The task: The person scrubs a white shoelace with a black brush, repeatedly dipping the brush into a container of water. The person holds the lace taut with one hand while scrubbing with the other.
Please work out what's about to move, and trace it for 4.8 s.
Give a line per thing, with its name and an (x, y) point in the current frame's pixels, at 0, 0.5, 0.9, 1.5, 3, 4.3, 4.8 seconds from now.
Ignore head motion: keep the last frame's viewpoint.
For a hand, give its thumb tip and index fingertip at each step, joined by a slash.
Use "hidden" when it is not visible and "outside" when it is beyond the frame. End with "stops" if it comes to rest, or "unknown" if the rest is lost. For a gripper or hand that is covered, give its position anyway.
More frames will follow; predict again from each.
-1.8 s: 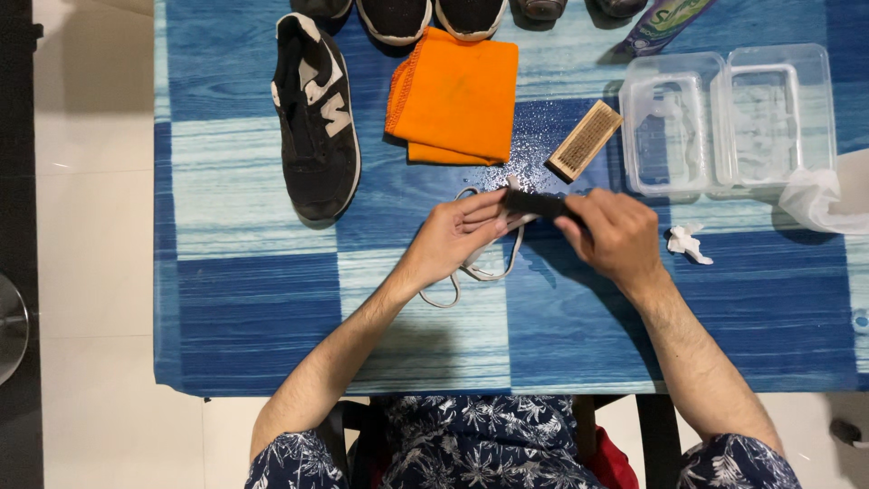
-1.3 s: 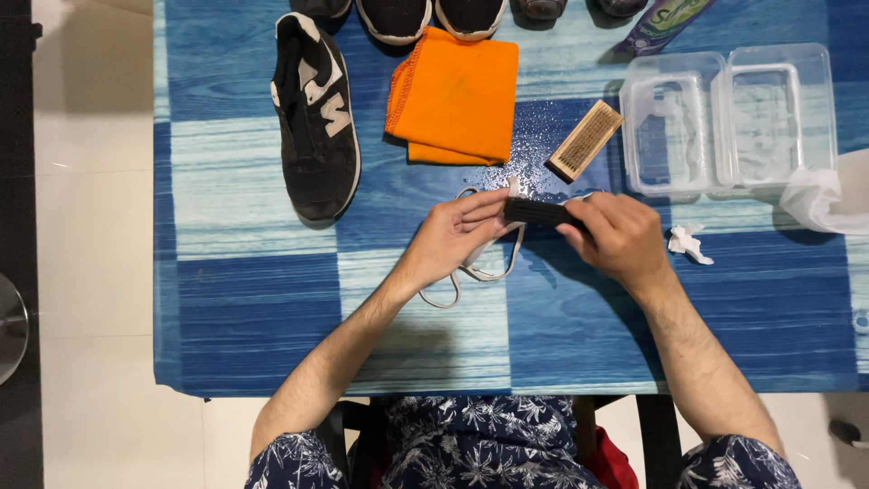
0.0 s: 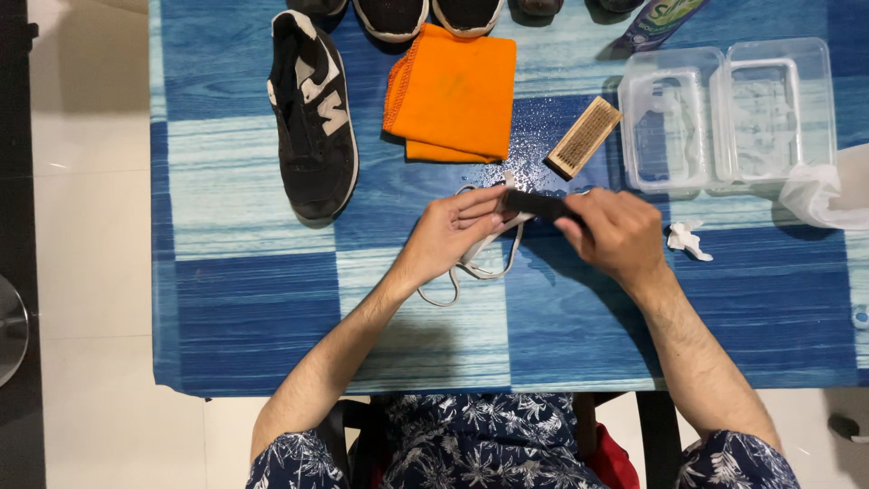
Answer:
black scrubbing brush: (547, 206) (554, 197) (548, 205) (555, 188) (557, 208) (564, 193) (567, 184)
right hand: (557, 221)/(567, 200) (564, 215)/(575, 195) (556, 219)/(568, 200) (563, 205)/(577, 187) (570, 223)/(578, 200) (573, 212)/(584, 189) (578, 205)/(588, 184)

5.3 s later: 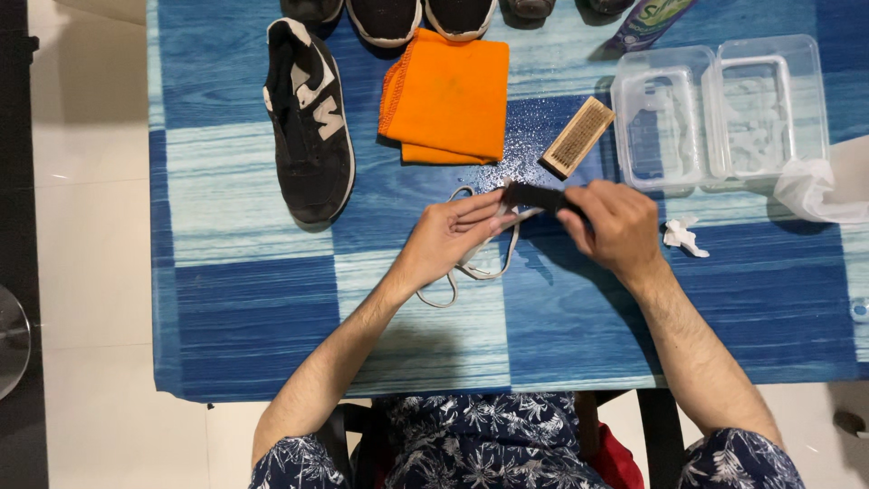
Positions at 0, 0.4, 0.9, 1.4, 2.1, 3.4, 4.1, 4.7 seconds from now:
black scrubbing brush: (549, 198) (547, 203) (561, 187) (550, 203) (544, 210) (548, 200) (542, 216) (545, 217)

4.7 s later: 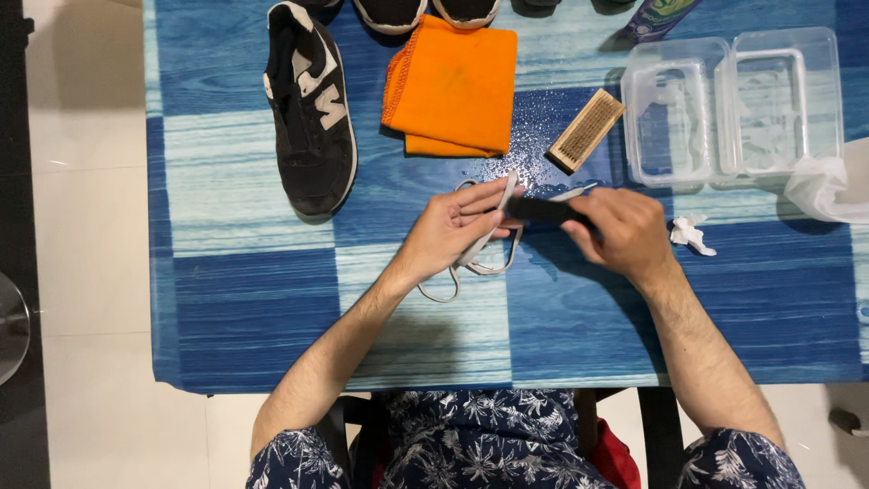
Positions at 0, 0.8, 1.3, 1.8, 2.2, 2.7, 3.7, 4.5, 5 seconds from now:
black scrubbing brush: (551, 212) (562, 189) (552, 210) (556, 202) (552, 211) (560, 186) (547, 208) (555, 187) (545, 207)
right hand: (564, 223)/(571, 202) (573, 206)/(583, 186) (563, 221)/(571, 204) (571, 220)/(578, 196) (560, 222)/(567, 202) (567, 205)/(581, 186) (558, 222)/(565, 202) (563, 207)/(578, 187) (554, 216)/(565, 198)

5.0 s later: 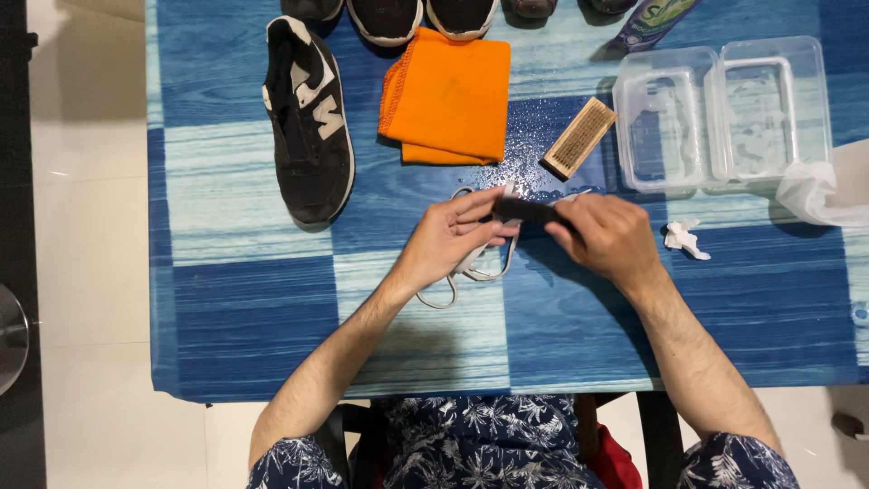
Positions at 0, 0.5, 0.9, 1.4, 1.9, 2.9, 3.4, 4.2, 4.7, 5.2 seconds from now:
black scrubbing brush: (539, 213) (542, 211) (539, 209) (540, 216) (543, 209) (536, 212) (548, 204) (555, 181) (557, 187) (548, 210)
left hand: (501, 229)/(507, 186) (500, 229)/(505, 185) (501, 229)/(504, 186) (499, 229)/(504, 184) (500, 226)/(504, 184) (497, 228)/(503, 185) (501, 227)/(505, 185) (503, 228)/(510, 190) (493, 220)/(498, 210) (495, 217)/(502, 190)
right hand: (548, 222)/(559, 205) (553, 227)/(560, 205) (548, 221)/(558, 204) (551, 229)/(559, 210) (552, 224)/(560, 205) (545, 223)/(555, 206) (557, 219)/(567, 200) (563, 199)/(574, 186) (566, 204)/(577, 194) (560, 222)/(566, 207)

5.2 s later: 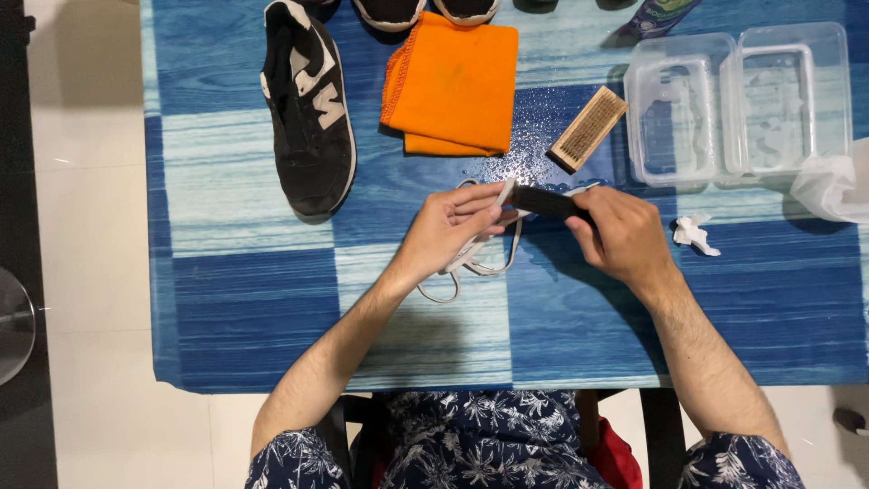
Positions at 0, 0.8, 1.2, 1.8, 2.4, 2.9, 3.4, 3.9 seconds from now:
black scrubbing brush: (555, 204) (546, 209) (548, 204) (548, 213) (548, 209) (548, 191) (545, 208) (553, 185)

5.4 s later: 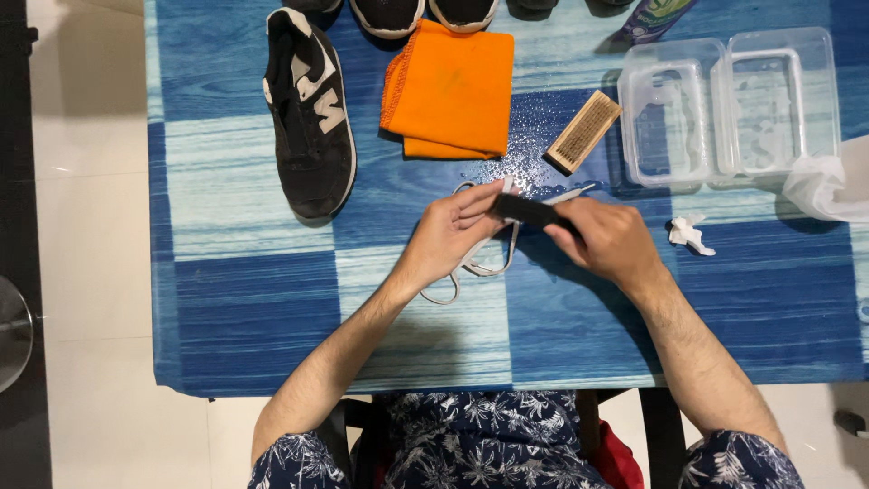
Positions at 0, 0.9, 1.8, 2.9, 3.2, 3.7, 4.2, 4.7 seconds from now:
black scrubbing brush: (538, 213) (547, 207) (563, 182) (546, 207) (542, 207) (554, 196) (557, 181) (541, 214)
right hand: (547, 227)/(557, 210) (556, 222)/(568, 208) (572, 206)/(584, 188) (554, 220)/(564, 204) (551, 220)/(562, 205) (564, 213)/(574, 197) (566, 202)/(578, 187) (554, 228)/(560, 212)

